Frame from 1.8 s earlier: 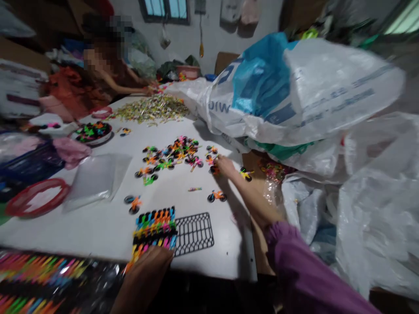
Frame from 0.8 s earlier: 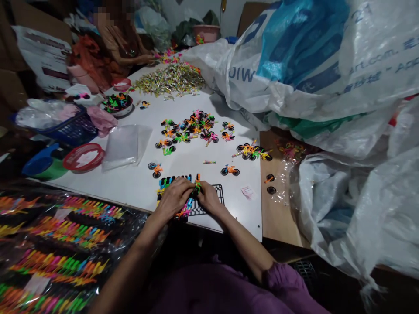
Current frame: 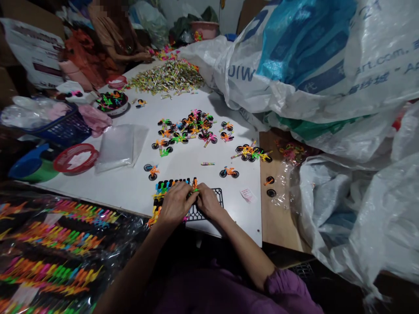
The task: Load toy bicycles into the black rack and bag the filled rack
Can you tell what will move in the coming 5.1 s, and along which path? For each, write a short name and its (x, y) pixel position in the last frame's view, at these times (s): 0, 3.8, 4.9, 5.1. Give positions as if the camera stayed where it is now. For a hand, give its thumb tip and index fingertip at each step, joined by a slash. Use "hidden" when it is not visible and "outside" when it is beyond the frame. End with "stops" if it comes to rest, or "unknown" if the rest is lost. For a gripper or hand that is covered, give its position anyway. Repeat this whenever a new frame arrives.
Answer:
green toy bicycle: (194, 186) (186, 181) stops
left hand: (198, 192)/(194, 193) (195, 215)/(195, 213) (201, 222)/(195, 219) (202, 223)/(195, 223)

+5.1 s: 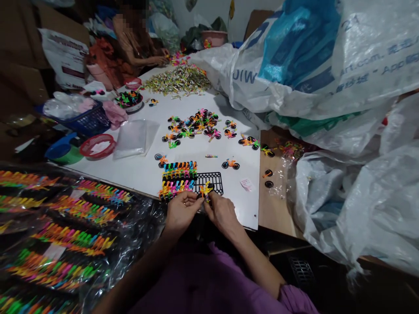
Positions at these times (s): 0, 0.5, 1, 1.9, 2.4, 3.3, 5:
yellow toy bicycle: (206, 190) (207, 189) (212, 197) (205, 205) (206, 212) (200, 188) hidden
left hand: (204, 198)/(198, 199) (204, 195)/(197, 195) (212, 199)/(209, 184) (211, 201)/(209, 201) (206, 208)/(205, 207) (194, 194)/(197, 190) unknown
right hand: (207, 202)/(208, 201) (210, 203)/(211, 203) (216, 215)/(209, 216) (211, 201)/(208, 201) (209, 224)/(211, 226) (201, 195)/(198, 192) unknown

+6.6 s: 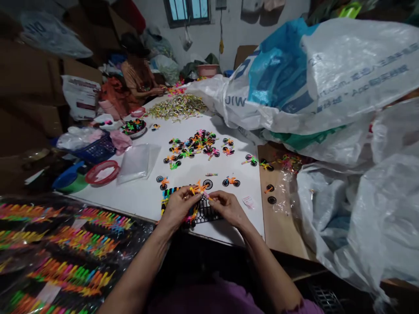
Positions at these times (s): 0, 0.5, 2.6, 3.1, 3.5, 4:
black plastic rack: (192, 208) (192, 208) hidden (181, 207) (185, 204) (185, 201)
bunch of colorful toy bicycles: (181, 149) (181, 149) (186, 152) (217, 169) (228, 176) (228, 176)
green toy bicycle: hidden hidden hidden (205, 174) (205, 172) (194, 204)
right hand: (210, 201)/(207, 199) (205, 199)/(206, 198) (183, 155)/(183, 153) (208, 172)/(208, 169) (208, 179)/(208, 178) (197, 212)/(193, 209)

